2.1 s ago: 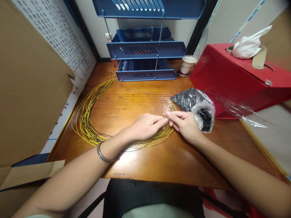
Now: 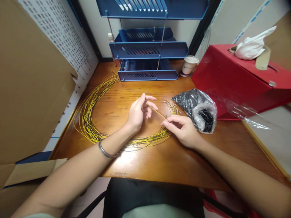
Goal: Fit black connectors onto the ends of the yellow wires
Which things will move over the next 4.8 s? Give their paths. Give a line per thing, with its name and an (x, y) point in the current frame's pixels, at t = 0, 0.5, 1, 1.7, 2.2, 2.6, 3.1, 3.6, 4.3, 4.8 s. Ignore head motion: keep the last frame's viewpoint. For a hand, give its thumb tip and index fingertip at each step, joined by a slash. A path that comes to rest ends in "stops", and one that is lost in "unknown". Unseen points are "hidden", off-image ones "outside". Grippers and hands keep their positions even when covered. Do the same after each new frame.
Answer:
single yellow wire: (159, 113) (160, 108) (162, 109) (164, 107) (172, 104) (178, 104) (175, 108) (182, 105) (179, 103) (177, 108)
left hand: (146, 92)/(155, 100) (157, 97)/(158, 106) (163, 102)/(162, 107) (173, 116)/(168, 117) (172, 119)/(167, 130) (171, 116)/(170, 126) (173, 117)/(170, 127) (177, 122)/(168, 132) (174, 119)/(167, 130) (174, 120)/(167, 131)
right hand: (163, 123)/(163, 130) (166, 119)/(162, 125) (165, 120)/(164, 125) (164, 122)/(166, 129) (168, 113)/(171, 120) (171, 110)/(172, 114) (168, 114)/(167, 119) (181, 102)/(179, 105) (174, 108)/(174, 111) (169, 114)/(169, 118)

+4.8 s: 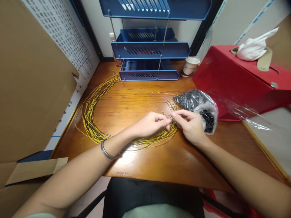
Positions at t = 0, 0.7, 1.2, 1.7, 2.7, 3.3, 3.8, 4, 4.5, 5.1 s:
single yellow wire: (179, 108) (181, 105) (184, 106) (187, 103) (187, 103) (187, 100) (189, 100) (190, 100) (191, 98) (194, 101)
left hand: (175, 120)/(168, 131) (174, 120)/(167, 131) (173, 118)/(165, 129) (172, 116)/(164, 128) (172, 117)/(169, 129) (173, 117)/(162, 129) (173, 116)/(166, 128) (173, 117)/(169, 129) (172, 117)/(162, 129) (172, 116)/(162, 129)
right hand: (170, 114)/(170, 118) (168, 116)/(170, 121) (168, 115)/(170, 120) (171, 113)/(170, 116) (172, 112)/(170, 118) (174, 110)/(171, 110) (172, 111)/(169, 115) (170, 113)/(168, 119) (179, 104)/(175, 107) (179, 105)/(177, 108)

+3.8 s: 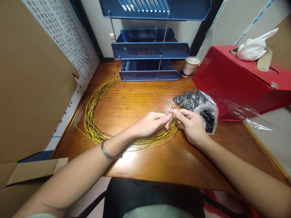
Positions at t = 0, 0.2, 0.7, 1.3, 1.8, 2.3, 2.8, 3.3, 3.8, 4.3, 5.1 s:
single yellow wire: (189, 100) (190, 100) (191, 98) (195, 101) (194, 99) (194, 99) (196, 101) (198, 101) (201, 105) (213, 106) (217, 112)
right hand: (172, 111)/(169, 115) (170, 114)/(168, 120) (180, 104)/(175, 107) (179, 105)/(178, 108) (173, 110)/(170, 112) (174, 111)/(173, 113) (174, 109)/(170, 109) (173, 111)/(174, 115) (172, 112)/(172, 117) (185, 103)/(184, 109) (182, 105)/(179, 107)

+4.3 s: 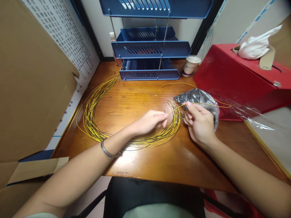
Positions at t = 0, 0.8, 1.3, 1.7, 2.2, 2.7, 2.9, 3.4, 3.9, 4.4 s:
single yellow wire: (214, 105) (218, 111) (218, 122) (219, 124) (221, 129) (222, 129) (223, 132) (222, 138) (224, 138) (225, 140)
left hand: (170, 114)/(163, 127) (170, 114)/(166, 127) (171, 114)/(169, 127) (172, 114)/(170, 127) (171, 111)/(170, 117) (169, 108)/(167, 110) (170, 108)/(167, 111) (173, 113)/(170, 117) (170, 114)/(171, 112) (170, 115)/(169, 117)
right hand: (185, 103)/(185, 108) (183, 105)/(179, 106) (175, 111)/(172, 113) (176, 111)/(173, 113) (176, 112)/(173, 112) (179, 109)/(177, 110) (173, 113)/(172, 114) (173, 114)/(172, 115) (174, 113)/(174, 114) (172, 116)/(171, 118)

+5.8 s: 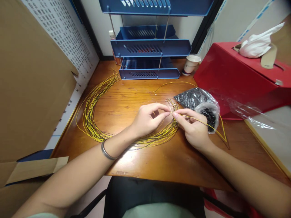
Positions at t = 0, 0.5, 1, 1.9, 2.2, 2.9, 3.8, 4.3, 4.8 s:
left hand: (170, 114)/(170, 113) (170, 113)/(169, 115) (170, 115)/(170, 112) (168, 114)/(167, 115) (168, 114)/(167, 116) (167, 112)/(165, 117) (168, 114)/(168, 116) (168, 114)/(166, 117) (164, 106)/(162, 116)

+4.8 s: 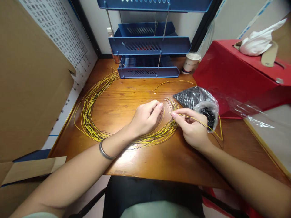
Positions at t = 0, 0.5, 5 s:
single yellow wire: (222, 139) (221, 139) (212, 137)
left hand: (163, 105)/(161, 115) (167, 112)/(165, 114) (164, 106)/(161, 111)

